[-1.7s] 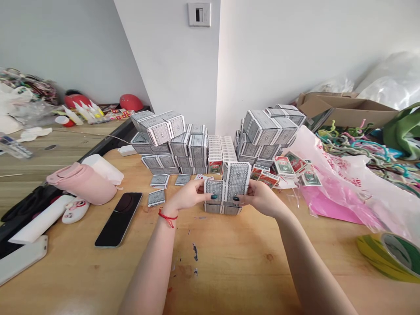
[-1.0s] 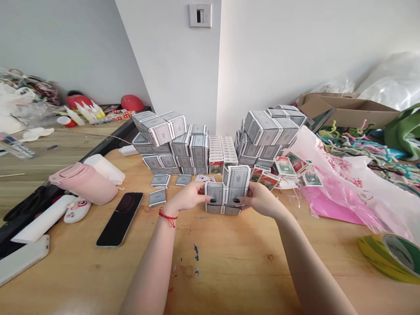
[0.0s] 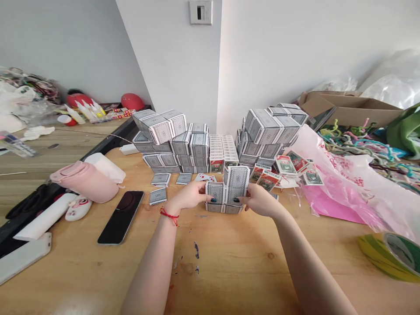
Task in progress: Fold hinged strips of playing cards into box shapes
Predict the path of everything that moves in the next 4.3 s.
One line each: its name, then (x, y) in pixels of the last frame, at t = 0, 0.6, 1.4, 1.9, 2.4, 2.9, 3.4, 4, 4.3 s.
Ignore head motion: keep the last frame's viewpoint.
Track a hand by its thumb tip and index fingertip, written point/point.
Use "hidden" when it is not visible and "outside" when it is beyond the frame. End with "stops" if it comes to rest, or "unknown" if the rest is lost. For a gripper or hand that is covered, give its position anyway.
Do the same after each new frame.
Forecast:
right hand: (241, 200)/(236, 197) (240, 199)/(235, 195) (238, 199)/(234, 197) (236, 202)/(232, 199) (236, 202)/(234, 203) (237, 203)/(236, 203) (237, 203)/(233, 200) stops

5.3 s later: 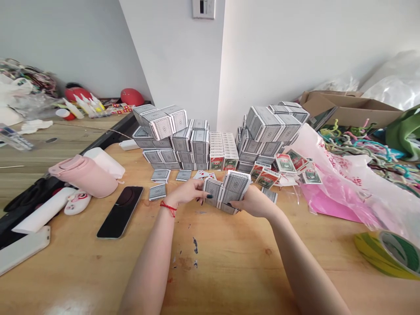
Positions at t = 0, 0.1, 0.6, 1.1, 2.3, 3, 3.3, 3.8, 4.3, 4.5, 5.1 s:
hinged playing-card strip, partly folded into a box: (225, 192) (225, 192) (226, 192) (226, 190) (226, 190) (229, 188) (228, 188) (227, 188) (228, 186) stops
left hand: (212, 197)/(208, 197) (212, 196)/(208, 195) (212, 196)/(206, 196) (213, 193)/(210, 190) (212, 201)/(214, 195) (213, 188)/(215, 186) (213, 186)/(215, 183) (213, 186)/(215, 184) (213, 191)/(211, 190) (216, 199)/(216, 189) (213, 197)/(204, 178)
right hand: (234, 203)/(225, 191) (234, 202)/(225, 190) (234, 203)/(227, 194) (234, 200)/(229, 193) (231, 200)/(224, 191) (233, 195)/(225, 183) (232, 196)/(226, 188) (232, 197)/(227, 191) (233, 194)/(229, 187) stops

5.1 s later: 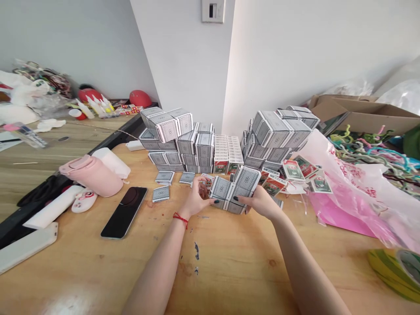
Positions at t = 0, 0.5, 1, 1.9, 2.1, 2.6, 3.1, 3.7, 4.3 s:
left hand: (217, 202)/(208, 182) (214, 205)/(218, 200) (215, 202)/(218, 201) (213, 200)/(210, 189) (215, 203)/(211, 191) (218, 207)/(214, 203) stops

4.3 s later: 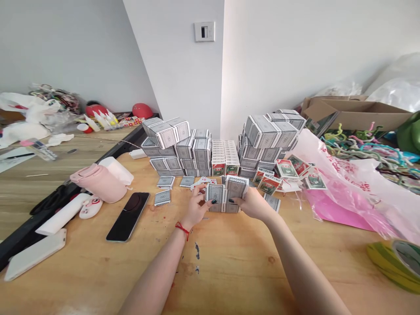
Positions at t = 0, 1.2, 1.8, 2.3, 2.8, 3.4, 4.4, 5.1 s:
hinged playing-card strip, partly folded into a box: (226, 194) (226, 195) (226, 194) (227, 194) (227, 194) (227, 195) (227, 190) (224, 209)
left hand: (214, 202)/(213, 203) (208, 198)/(204, 206) (211, 203)/(205, 207) (213, 205)/(213, 201) (209, 201)/(205, 205) (209, 201)/(205, 207) (212, 205)/(214, 200) (220, 196)/(225, 199)
right hand: (235, 200)/(229, 195) (236, 200)/(229, 195) (237, 199)/(228, 191) (238, 199)/(228, 194) (237, 199)/(230, 193) (238, 199)/(231, 194) (239, 190)/(251, 160) (228, 205)/(225, 175)

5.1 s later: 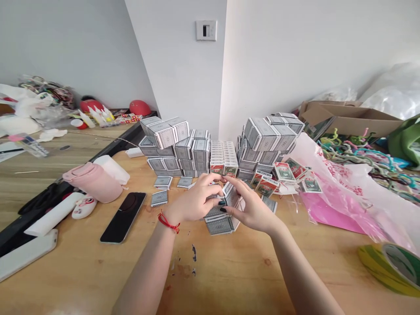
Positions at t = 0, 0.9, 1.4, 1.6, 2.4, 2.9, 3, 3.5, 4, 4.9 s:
hinged playing-card strip, partly folded into a box: (223, 212) (229, 211) (230, 211) (232, 211) (231, 209) (229, 210) (229, 211) (229, 212) stops
left hand: (219, 199)/(224, 202) (216, 185)/(221, 178) (218, 184)/(217, 190) (219, 185)/(217, 192) (218, 184)/(218, 190) (218, 184)/(218, 190) (216, 183)/(217, 188) (213, 179)/(214, 186) (212, 179)/(216, 184) (215, 180)/(220, 184)
right hand: (227, 208)/(225, 177) (236, 196)/(227, 193) (237, 197)/(228, 196) (238, 197)/(229, 197) (237, 196)/(228, 196) (236, 195)/(229, 196) (233, 195)/(231, 193) (230, 203)/(223, 197) (230, 202)/(219, 192) (229, 202)/(226, 200)

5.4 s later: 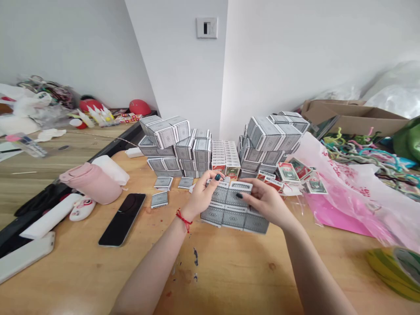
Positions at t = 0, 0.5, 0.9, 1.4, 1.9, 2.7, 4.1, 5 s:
hinged playing-card strip, partly folded into a box: (234, 208) (211, 183) (215, 179) (223, 185) (223, 185) (219, 186) (220, 188) (225, 187)
left hand: (219, 178)/(222, 182) (184, 166)/(192, 166) (172, 168)/(185, 167) (183, 168)/(193, 169) (186, 167)/(194, 169) (187, 166)/(196, 169) (192, 167)/(200, 170) (191, 168)/(199, 170)
right hand: (242, 195)/(238, 183) (235, 189)/(231, 199) (229, 195)/(228, 190) (225, 201)/(223, 188) (223, 200)/(223, 195) (225, 203)/(223, 196) (222, 203)/(221, 189) (223, 202)/(220, 193)

